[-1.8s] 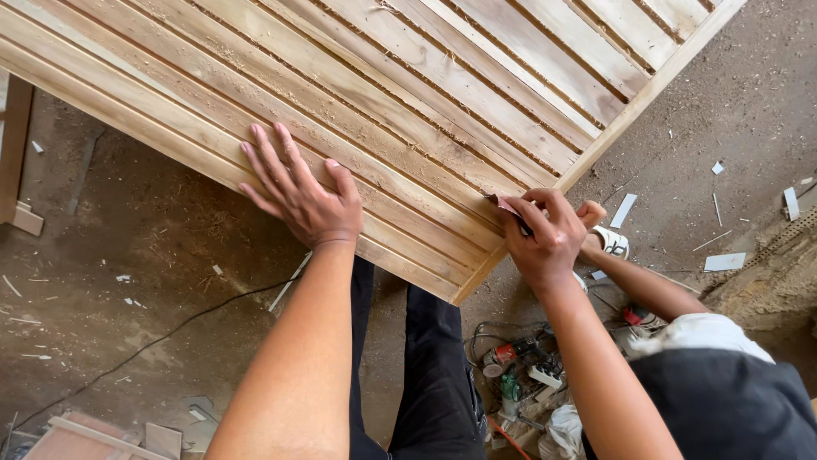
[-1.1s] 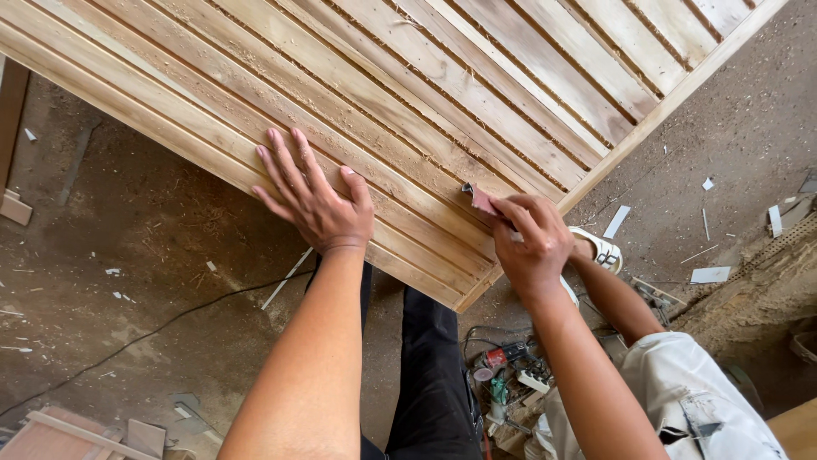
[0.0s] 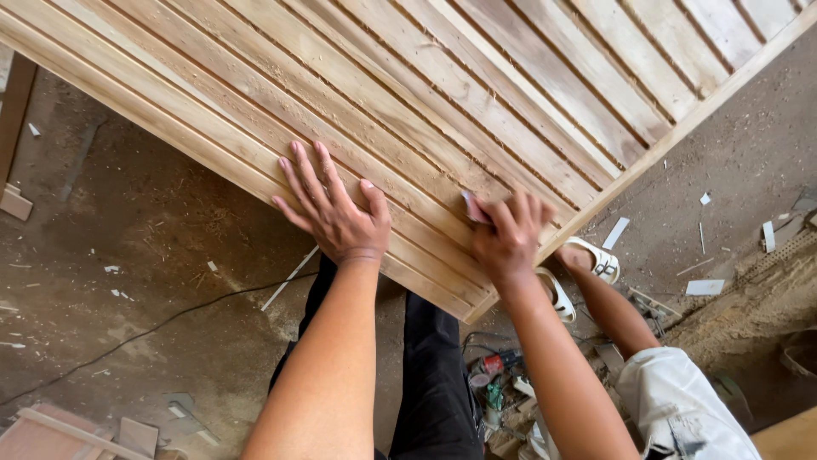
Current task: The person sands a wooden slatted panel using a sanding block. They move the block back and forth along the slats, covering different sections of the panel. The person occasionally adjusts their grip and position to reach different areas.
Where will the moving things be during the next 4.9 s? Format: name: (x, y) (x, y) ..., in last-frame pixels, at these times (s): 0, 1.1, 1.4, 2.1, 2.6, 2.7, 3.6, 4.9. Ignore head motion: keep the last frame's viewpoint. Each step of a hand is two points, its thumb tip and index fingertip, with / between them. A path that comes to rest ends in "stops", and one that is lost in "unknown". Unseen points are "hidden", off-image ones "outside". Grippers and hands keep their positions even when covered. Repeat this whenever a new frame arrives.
folded reddish-brown sandpaper: (476, 208) (485, 203) (482, 204) (444, 170) (423, 156) (440, 176) (366, 120) (289, 58)
left hand: (364, 184)/(317, 144) (362, 181)/(315, 142) (364, 184)/(318, 147) (365, 181)/(319, 143) (362, 187)/(316, 148) (363, 186)/(317, 146) (354, 187)/(307, 146) (194, 53)/outside
right hand: (492, 216)/(481, 211) (486, 203)/(486, 210) (481, 196)/(483, 206) (451, 169)/(449, 179) (425, 156)/(429, 165) (441, 171)/(444, 180) (374, 125)/(376, 131) (295, 61)/(288, 66)

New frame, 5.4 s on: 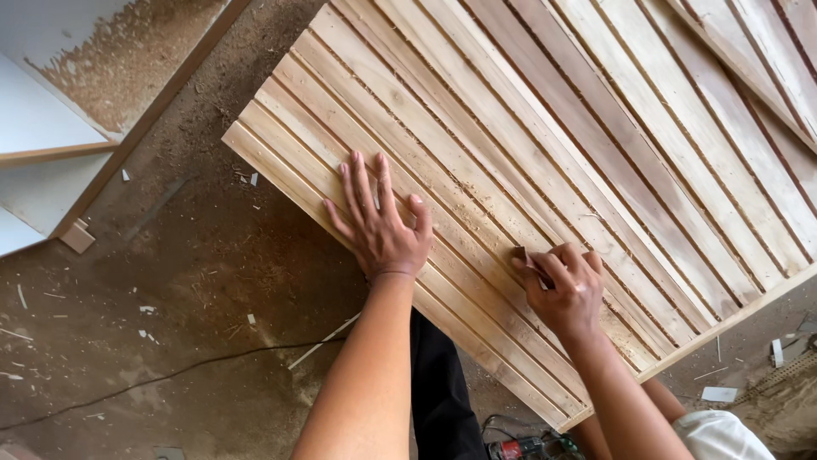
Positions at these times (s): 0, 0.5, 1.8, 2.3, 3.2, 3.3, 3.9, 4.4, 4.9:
folded reddish-brown sandpaper: (527, 262) (495, 218) (474, 203) (501, 235) (502, 236) (498, 236) (502, 233) (484, 219) (468, 203)
right hand: (520, 257)/(532, 261) (495, 215)/(497, 223) (473, 206)/(477, 213) (500, 237)/(505, 247) (498, 235)/(499, 228) (498, 238)/(496, 229) (502, 231)/(498, 229) (482, 212)/(479, 214) (464, 197)/(463, 197)

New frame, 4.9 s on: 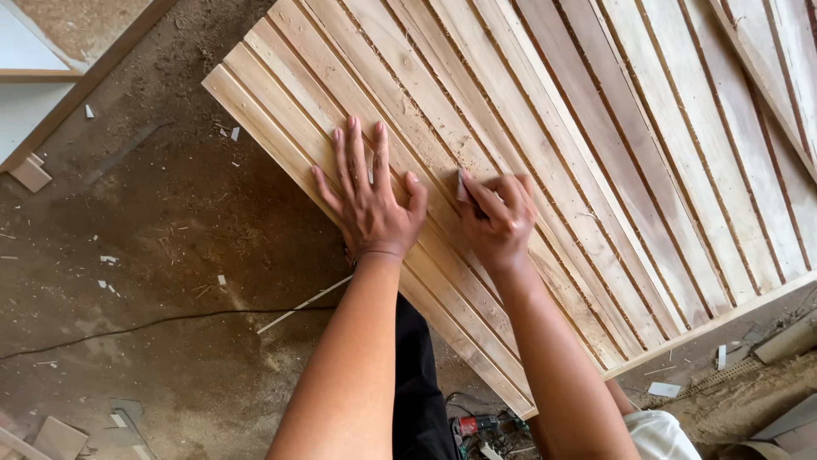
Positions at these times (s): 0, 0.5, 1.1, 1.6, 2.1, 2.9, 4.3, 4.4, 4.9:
folded reddish-brown sandpaper: (465, 189) (466, 190) (434, 145) (404, 104) (400, 102) (360, 43) outside (337, 2) (370, 55)
right hand: (461, 183)/(461, 182) (465, 181)/(461, 178) (437, 140)/(432, 135) (404, 99)/(402, 97) (402, 99)/(396, 96) (358, 37)/(352, 35) outside outside (362, 44)/(356, 42)

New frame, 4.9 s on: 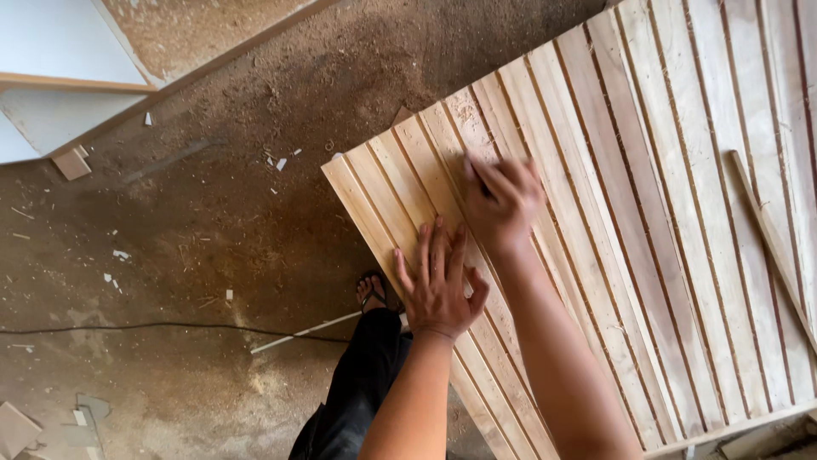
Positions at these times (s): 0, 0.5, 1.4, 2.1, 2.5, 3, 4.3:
folded reddish-brown sandpaper: (474, 172) (485, 206) (489, 212) (485, 188) (494, 214) (449, 119) (490, 194)
left hand: (474, 269)/(463, 224) (474, 269)/(462, 223) (472, 268)/(460, 222) (426, 159)/(410, 113) stops
right hand: (467, 162)/(465, 161) (484, 196)/(481, 198) (487, 203)/(482, 204) (479, 175)/(479, 181) (491, 205)/(488, 205) (448, 112)/(447, 111) (477, 180)/(480, 184)

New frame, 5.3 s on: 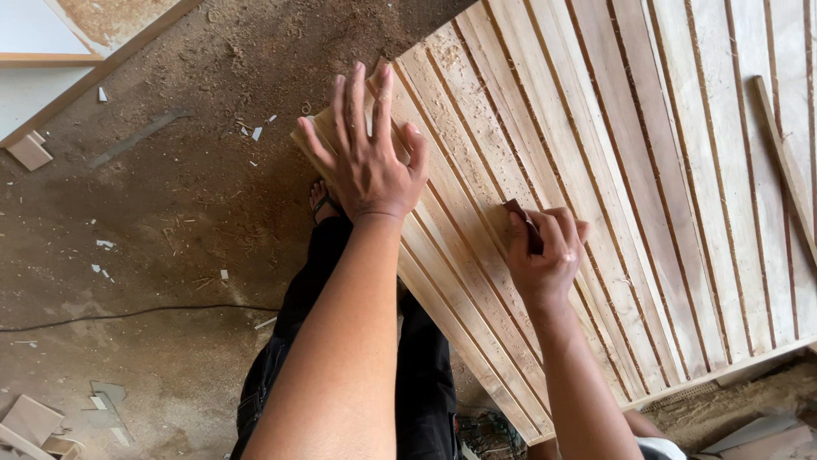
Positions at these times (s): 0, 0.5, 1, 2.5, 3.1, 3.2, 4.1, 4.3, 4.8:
folded reddish-brown sandpaper: (523, 222) (503, 199) (484, 172) (456, 102) (450, 90) (425, 55) (418, 37) (432, 67) (445, 71)
right hand: (515, 212)/(522, 219) (489, 178)/(495, 193) (469, 149)/(476, 173) (442, 86)/(450, 105) (436, 72)/(445, 94) (421, 43)/(427, 62) (418, 38)/(423, 48) (432, 59)/(433, 74) (441, 68)/(445, 59)

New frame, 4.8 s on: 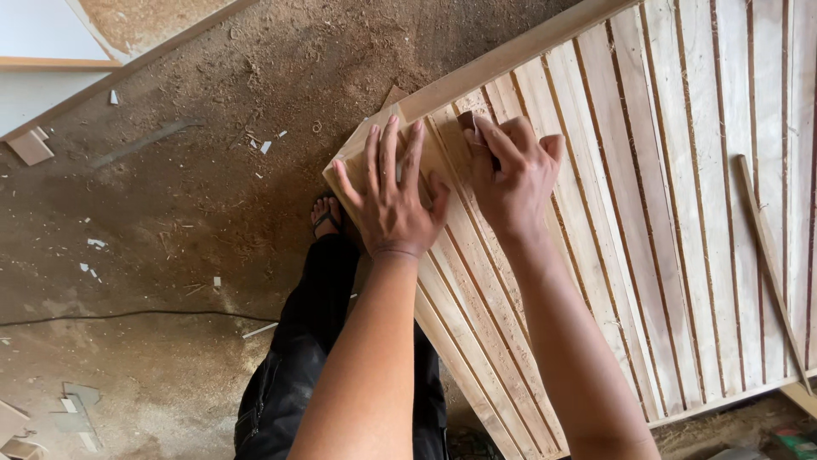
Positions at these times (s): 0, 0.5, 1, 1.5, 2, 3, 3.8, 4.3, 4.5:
folded reddish-brown sandpaper: (474, 130) (481, 136) (479, 127) (475, 119) (488, 147) (504, 195) (499, 198) (507, 206) (496, 191)
right hand: (471, 128)/(474, 120) (462, 130)/(483, 134) (453, 111)/(475, 122) (451, 103)/(470, 115) (463, 138)/(485, 140) (483, 184)/(501, 192) (477, 181)/(489, 195) (487, 186)/(501, 205) (483, 171)/(489, 191)

